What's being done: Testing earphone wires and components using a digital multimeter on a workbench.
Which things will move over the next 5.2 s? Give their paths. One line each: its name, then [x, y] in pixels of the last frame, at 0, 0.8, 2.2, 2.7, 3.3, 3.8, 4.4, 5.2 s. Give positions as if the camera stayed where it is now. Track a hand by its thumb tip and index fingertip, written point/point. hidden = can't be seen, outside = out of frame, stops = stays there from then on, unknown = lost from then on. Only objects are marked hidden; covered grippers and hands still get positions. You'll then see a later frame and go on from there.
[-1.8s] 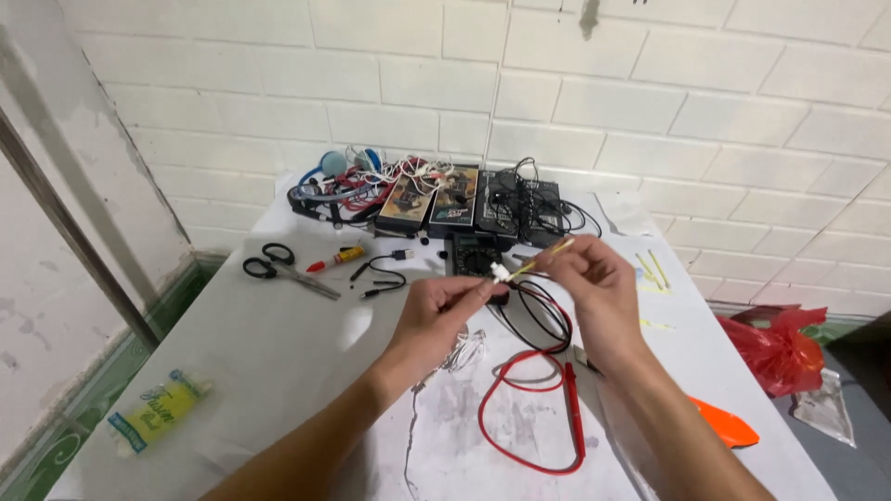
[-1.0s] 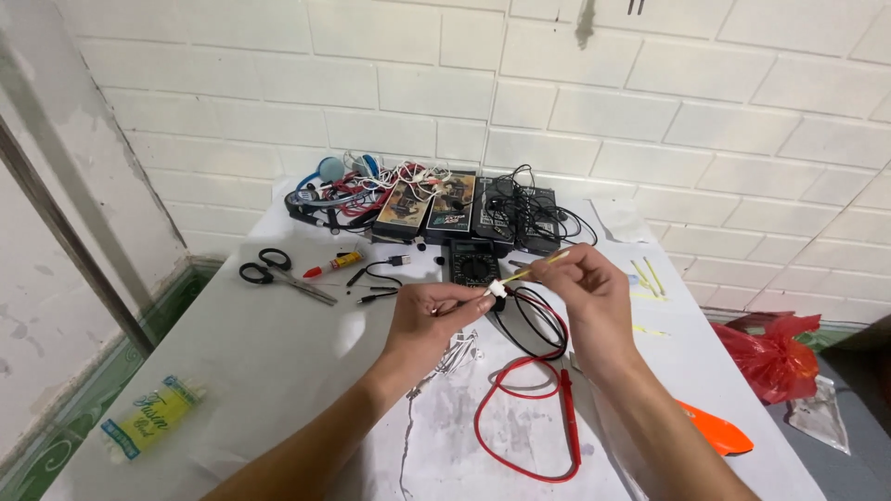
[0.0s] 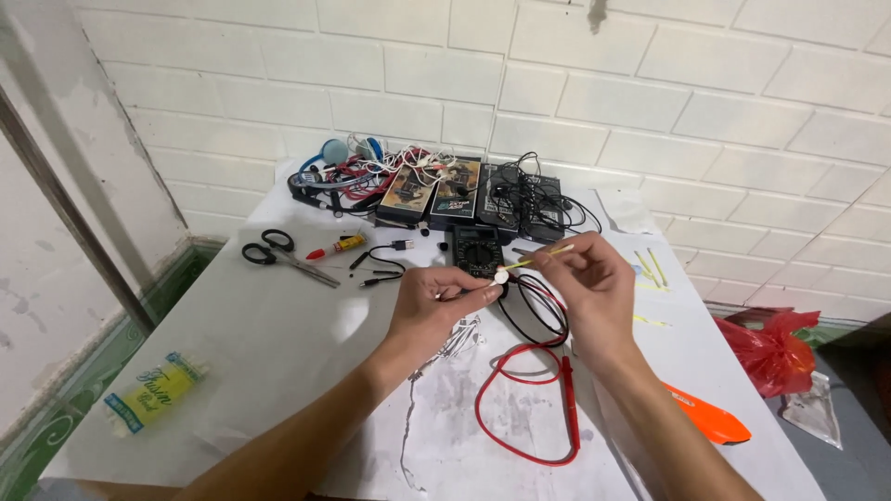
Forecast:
white wired earphones: [461, 334] [462, 337] [467, 340] [470, 341] [470, 354] [468, 361] [462, 344] [464, 330]
yellow cotton swab: [539, 257] [539, 254] [539, 255] [549, 249] [538, 255] [529, 263] [524, 265] [500, 279]
left hand: [503, 290]/[498, 278] [495, 281]/[500, 283] [491, 288]/[502, 284] [481, 290]/[496, 277] [493, 321]/[487, 313] [490, 341]/[496, 328] [488, 293]/[496, 299] [476, 276]/[484, 281]
right hand: [535, 256]/[545, 252] [535, 252]/[541, 251] [528, 261]/[538, 253] [548, 247]/[559, 244] [533, 257]/[540, 251] [527, 265]/[525, 253] [518, 264]/[526, 263] [509, 283]/[503, 278]

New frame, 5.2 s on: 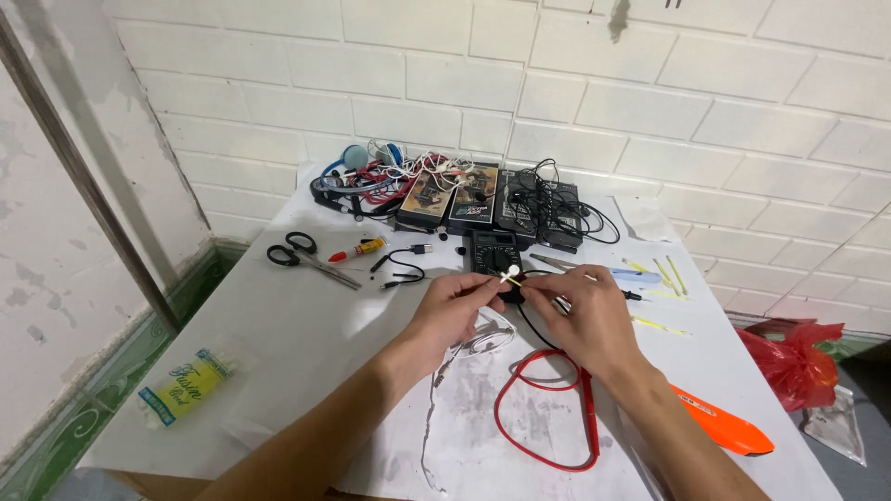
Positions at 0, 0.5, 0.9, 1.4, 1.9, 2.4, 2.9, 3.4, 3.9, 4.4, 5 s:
white wired earphones: [484, 335] [488, 338] [488, 336] [485, 333] [485, 333] [484, 331] [483, 330] [479, 335] [463, 337] stops
yellow cotton swab: [521, 285] [525, 287] [530, 283] [532, 275] [525, 282] [522, 281] [543, 272] [537, 268] [544, 265] [554, 262] [537, 288]
right hand: [529, 289]/[524, 284] [532, 293]/[527, 286] [536, 287]/[534, 281] [542, 282]/[538, 278] [535, 293]/[527, 288] [533, 292]/[525, 287] [559, 277]/[551, 272] [547, 278]/[542, 270] [554, 270]/[551, 264] [562, 270]/[557, 262] [547, 298]/[544, 288]

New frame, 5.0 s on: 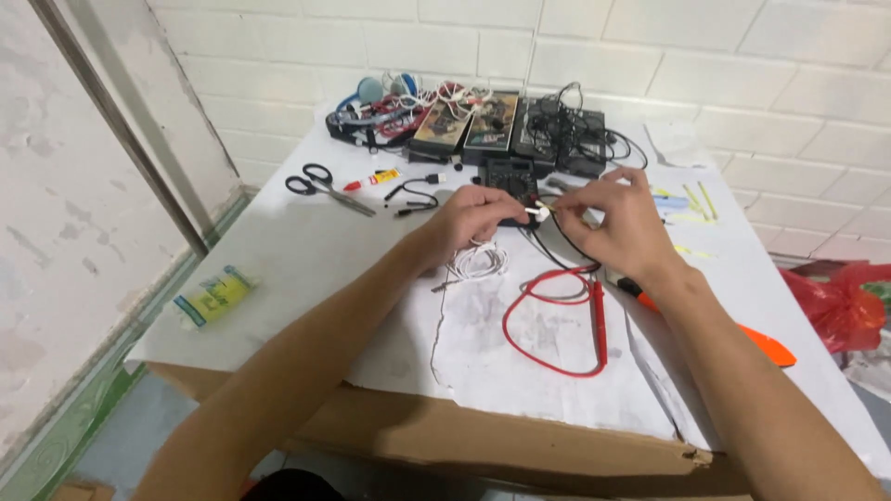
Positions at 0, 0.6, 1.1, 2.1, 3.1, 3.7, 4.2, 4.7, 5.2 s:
yellow cotton swab: [550, 209] [553, 212] [558, 210] [546, 205] [548, 196] [536, 197] [530, 199] [529, 202] [528, 214]
left hand: [518, 208]/[525, 217] [512, 206]/[523, 210] [513, 203]/[524, 207] [516, 211]/[533, 201] [513, 216]/[529, 200] [498, 177]/[531, 189] [508, 200]/[524, 186] [509, 193]/[525, 197] [505, 196]/[515, 191]
right hand: [560, 219]/[557, 208] [566, 223]/[559, 216] [567, 209]/[564, 203] [548, 214]/[541, 203] [546, 212]/[544, 209] [543, 208]/[540, 205] [543, 208]/[540, 204] [543, 211]/[536, 208] [540, 221]/[533, 214]

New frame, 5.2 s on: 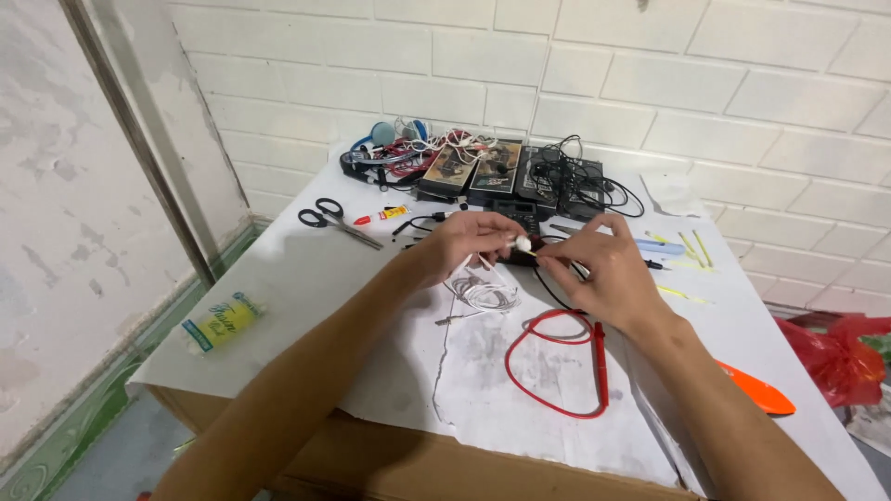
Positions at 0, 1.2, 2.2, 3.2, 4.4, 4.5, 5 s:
white wired earphones: [482, 288] [487, 287] [494, 288] [514, 264] [500, 284] [501, 285] [497, 272]
left hand: [511, 235]/[521, 231] [523, 224]/[522, 212] [523, 215]/[513, 209] [514, 182]/[510, 175] [512, 202]/[504, 191] [514, 203]/[510, 192] [512, 196]/[533, 189]

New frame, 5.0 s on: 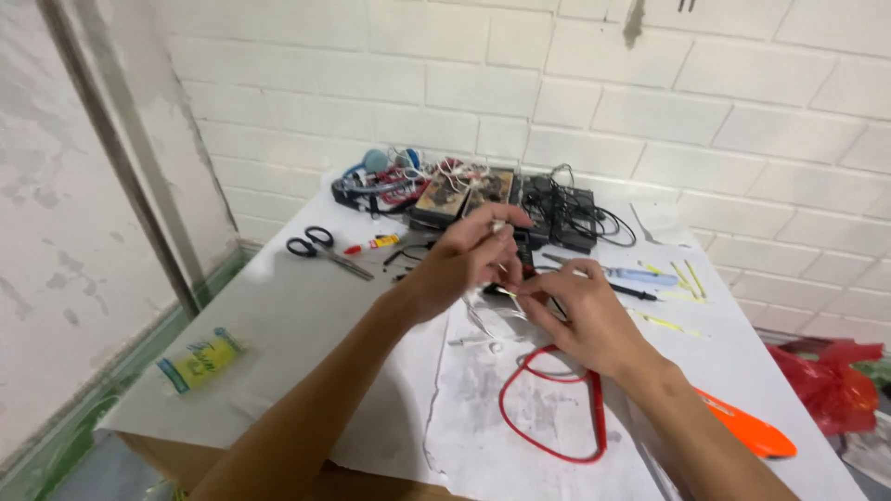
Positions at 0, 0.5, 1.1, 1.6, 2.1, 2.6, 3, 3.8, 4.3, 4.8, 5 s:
white wired earphones: [490, 309] [495, 285] [499, 295] [513, 295] [526, 289] [524, 292] [518, 292] [521, 312] [531, 320] stops
yellow cotton swab: [510, 292] [503, 304] [591, 248] [595, 249] [612, 247] [614, 258] [609, 252] [587, 261] [581, 268] stops
left hand: [505, 231]/[526, 224] [504, 223]/[506, 198] [480, 244]/[467, 185] [520, 265]/[517, 237] [524, 276]/[529, 279] [540, 263]/[541, 273] [531, 268]/[534, 267] [532, 275]/[536, 287] [528, 288]/[505, 309] [534, 288]/[527, 302] [538, 286]/[535, 302]
right hand: [524, 304]/[521, 294] [517, 311]/[513, 306] [608, 241]/[548, 261] [536, 278]/[586, 284] [555, 275]/[604, 272] [544, 286]/[610, 280] [540, 291]/[600, 281] [537, 290]/[581, 285] [538, 298]/[563, 298] [532, 295]/[575, 292] [535, 294]/[563, 297]

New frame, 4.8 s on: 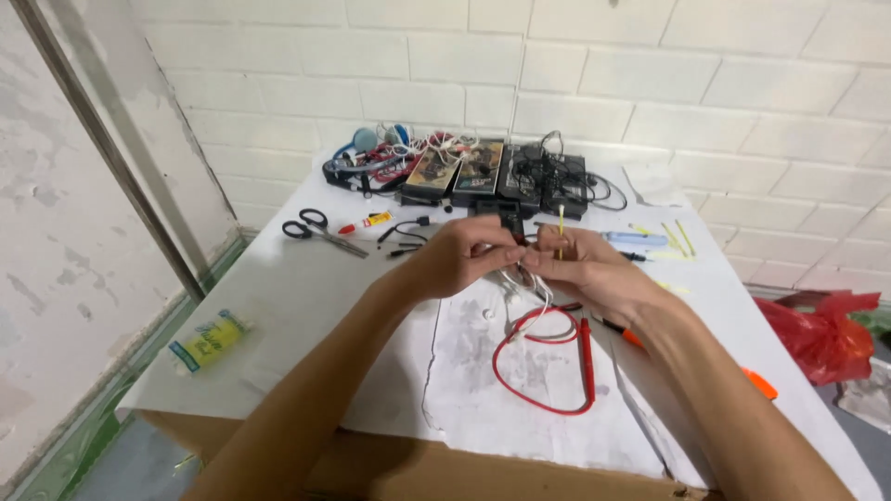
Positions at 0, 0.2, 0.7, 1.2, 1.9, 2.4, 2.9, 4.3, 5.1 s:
white wired earphones: [519, 284] [517, 284] [494, 285] [512, 263] [506, 280] [509, 290] [513, 283] [509, 302] [507, 296]
yellow cotton swab: [561, 230] [562, 227] [532, 257] [590, 210] [563, 233] [579, 214] [582, 227] [567, 224] [582, 216]
left hand: [518, 252]/[513, 267] [521, 251]/[520, 266] [505, 251]/[514, 258] [507, 232]/[520, 230] [506, 260]/[513, 254] [513, 270]/[515, 257] [508, 258]/[515, 249] [514, 277]/[517, 269] [508, 260]/[514, 262]
right hand: [516, 259]/[557, 253] [521, 259]/[547, 260] [531, 253]/[533, 258] [534, 228]/[576, 232] [521, 264]/[564, 265] [516, 262]/[564, 252] [527, 258]/[572, 264] [527, 266]/[567, 253] [518, 258]/[573, 253]

